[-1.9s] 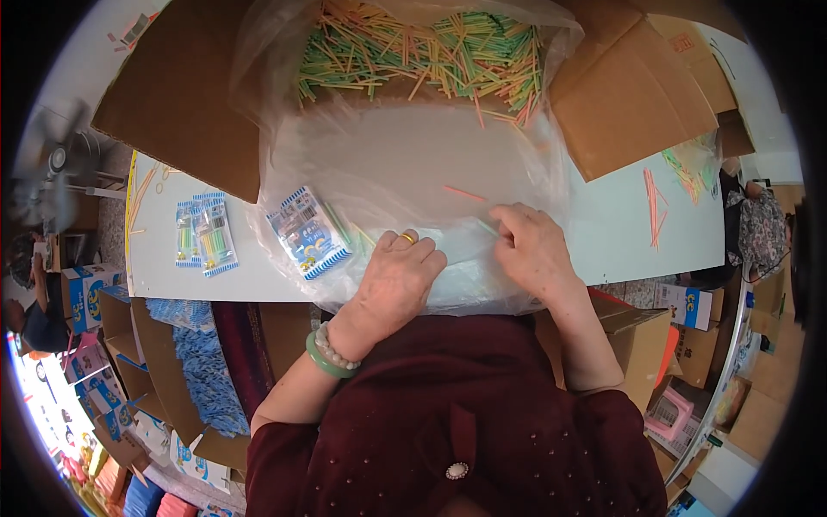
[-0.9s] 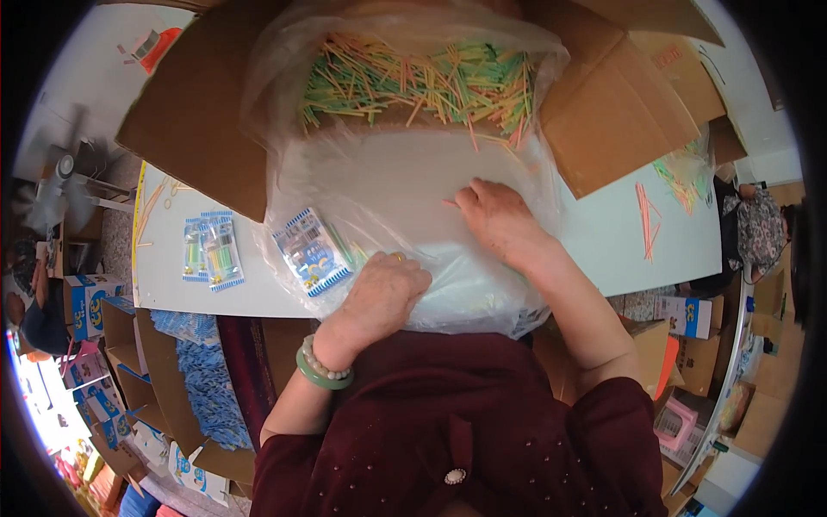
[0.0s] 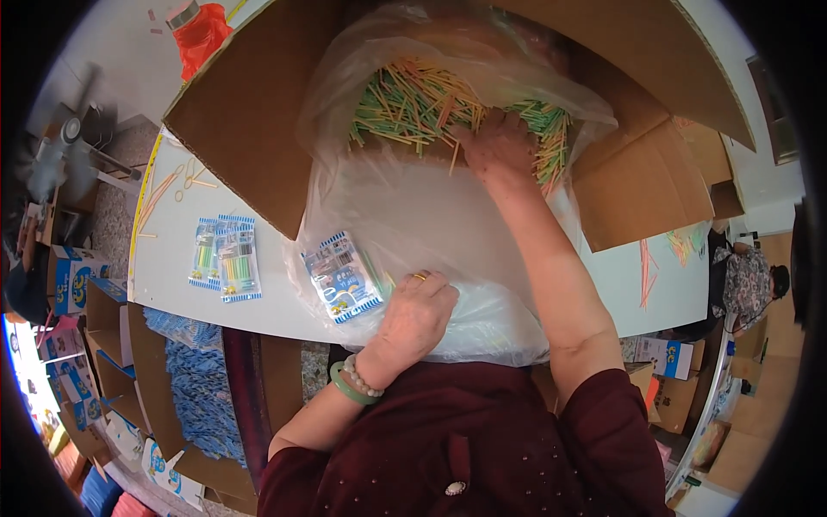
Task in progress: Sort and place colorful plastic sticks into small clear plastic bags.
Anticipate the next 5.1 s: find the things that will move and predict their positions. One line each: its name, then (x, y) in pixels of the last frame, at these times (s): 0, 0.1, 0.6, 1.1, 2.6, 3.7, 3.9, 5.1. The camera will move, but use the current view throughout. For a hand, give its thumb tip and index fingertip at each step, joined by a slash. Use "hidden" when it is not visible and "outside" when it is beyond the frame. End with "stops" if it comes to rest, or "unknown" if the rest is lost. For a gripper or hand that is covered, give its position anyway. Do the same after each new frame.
bunch of colorful plastic sticks: hidden hidden (511, 136) (478, 226) (483, 247) (496, 270) (500, 263) (533, 270)
left hand: (448, 303)/(449, 300) (446, 302)/(448, 299) (446, 304)/(444, 306) (469, 260)/(441, 205) (442, 260)/(454, 218) (471, 279)/(474, 277) (472, 276)/(480, 269) (471, 298)/(466, 295)
right hand: (465, 126)/(497, 116) (466, 127)/(496, 114) (501, 112)/(514, 115) (474, 237)/(473, 210) (474, 257)/(472, 250) (480, 281)/(473, 274) (488, 267)/(484, 263) (528, 257)/(522, 249)

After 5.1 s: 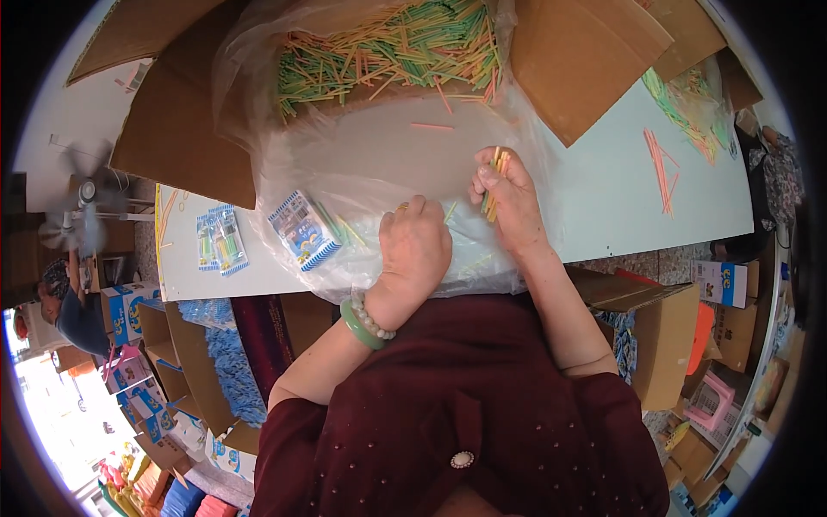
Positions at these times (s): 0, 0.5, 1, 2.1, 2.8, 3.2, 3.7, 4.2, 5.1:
small blue-and-clear plastic bag: (304, 230) (304, 230) (304, 230) (304, 231) (392, 236) (401, 229) (407, 238) (415, 248) (394, 213)
bunch of colorful plastic sticks: (495, 182) (466, 180) hidden (452, 193) (432, 213) (434, 204) (417, 179) (415, 187) (399, 209)
left hand: (443, 227)/(435, 224) (436, 226)/(430, 220) (454, 206)/(450, 165) (292, 237)/(280, 244) (392, 227)/(392, 231) (402, 226)/(396, 225) (410, 235)/(393, 242) (421, 241)/(410, 245) (376, 215)/(390, 202)
right hand: (482, 168)/(477, 163) (451, 190)/(453, 187) (449, 187)/(448, 163) (449, 195)/(447, 188) (413, 220)/(415, 215) (411, 214)/(417, 216) (426, 138)/(419, 146) (428, 154)/(426, 163) (419, 214)/(412, 197)

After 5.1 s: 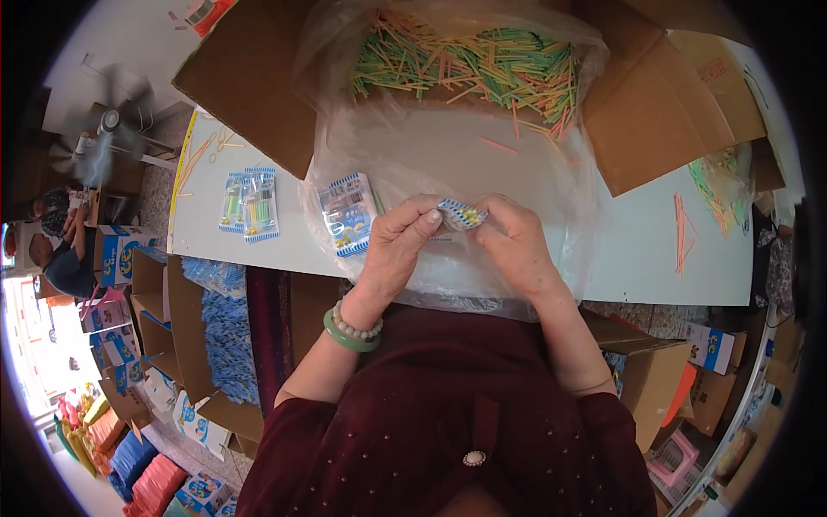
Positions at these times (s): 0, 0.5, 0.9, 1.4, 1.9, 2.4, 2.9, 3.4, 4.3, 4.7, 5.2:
small blue-and-clear plastic bag: (456, 218) (455, 217) (337, 238) (271, 213) stops
bunch of colorful plastic sticks: (463, 216) (384, 234) (333, 247) (271, 218) stops
bunch of mostly green plastic sticks: hidden hidden hidden hidden hidden hidden (477, 108) (478, 137) (479, 181) (487, 176) (469, 180)
left hand: (438, 216)/(453, 207) (449, 221)/(449, 216) (323, 229)/(316, 240) (322, 208)/(323, 207) (393, 201)/(394, 195) (399, 206)/(398, 199) (410, 181)/(403, 163) (476, 180)/(475, 154) (474, 188)/(477, 173) (370, 212)/(349, 208) (341, 221)/(322, 233)
right hand: (474, 225)/(470, 207) (467, 232)/(467, 226) (379, 237)/(375, 228) (428, 86)/(431, 77) (426, 61)/(427, 56) (446, 41)/(444, 31) (473, 119)/(467, 119) (450, 190)/(455, 170) (457, 183)/(462, 173) (470, 178)/(474, 164) (465, 183)/(464, 171)

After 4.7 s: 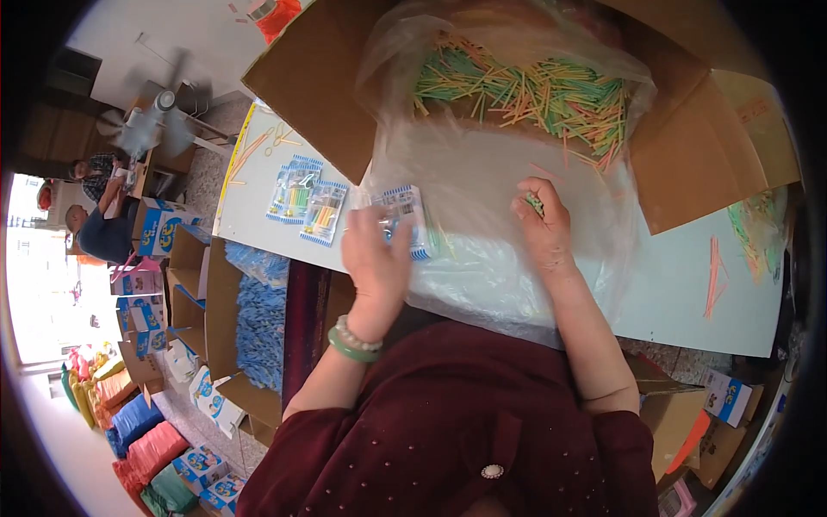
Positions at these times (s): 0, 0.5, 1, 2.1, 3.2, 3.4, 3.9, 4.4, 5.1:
small blue-and-clear plastic bag: (403, 220) (399, 225) (456, 233) (487, 248) (515, 256) (503, 263) (500, 231) (507, 239) (297, 183)
bunch of mostly green plastic sticks: (534, 203) (518, 206) (499, 224) (525, 228) (531, 241) (521, 234) (504, 222) hidden hidden
left hand: (420, 225)/(400, 218) (389, 229)/(369, 238) (453, 224)/(452, 219) (478, 242)/(473, 246) (500, 252)/(499, 251) (504, 246)/(511, 235) (480, 229)/(493, 213) (502, 236)/(505, 229) (318, 173)/(315, 175)
right hand: (518, 203)/(523, 190) (513, 207)/(513, 196) (485, 223)/(480, 214) (491, 237)/(485, 234) (534, 212)/(520, 213) (503, 235)/(498, 220) (513, 240)/(517, 229) (503, 253)/(500, 244) (486, 282)/(486, 275)

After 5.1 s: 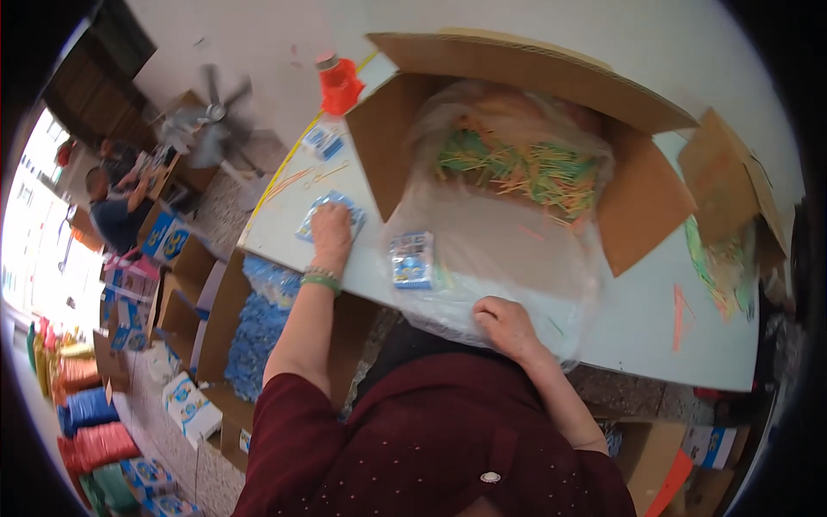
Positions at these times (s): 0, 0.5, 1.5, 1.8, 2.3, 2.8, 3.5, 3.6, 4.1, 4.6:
large cardboard box: (517, 145) (517, 145) (517, 145) (517, 145) (517, 145) (517, 145) (526, 131) (523, 127) (512, 141) (515, 161)
large translucent plastic liner bag: (501, 220) (501, 220) (506, 223) (504, 214) (503, 226) (513, 210) (510, 173) (510, 173) (510, 173) (510, 190)
left hand: (348, 215)/(345, 216) (436, 271)/(436, 263) (455, 132)/(462, 114) (466, 103)/(470, 102) (481, 127)/(478, 125) (481, 131)/(486, 110) (461, 77)/(474, 45) (464, 69)/(476, 42) (463, 75)/(476, 57) (460, 145)/(465, 136)
right hand: (478, 316)/(478, 311) (481, 319)/(481, 315) (568, 154)/(567, 143) (571, 138)/(569, 136) (561, 168)/(556, 152) (579, 146)/(582, 131) (594, 114)/(583, 65) (590, 104)/(575, 64) (560, 137)/(547, 114) (536, 138)/(541, 87)

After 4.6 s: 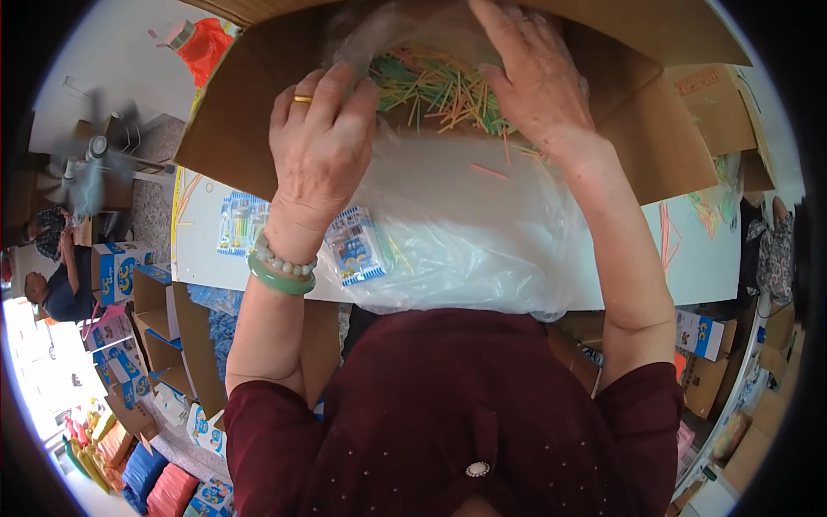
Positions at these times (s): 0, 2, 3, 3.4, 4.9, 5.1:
small bunch of orange and yellow sticks: hidden hidden (477, 169) (486, 200) (445, 218) (449, 223)
left hand: (362, 103)/(367, 90) (424, 192)/(427, 191) (360, 253)/(327, 256) (331, 257)/(322, 267) (444, 221)/(445, 207) (443, 219)/(450, 210)
right hand: (481, 63)/outside (473, 59)/(463, 36) (491, 175)/(496, 175) (483, 203)/(487, 196) (447, 228)/(459, 226) (447, 226)/(460, 225)

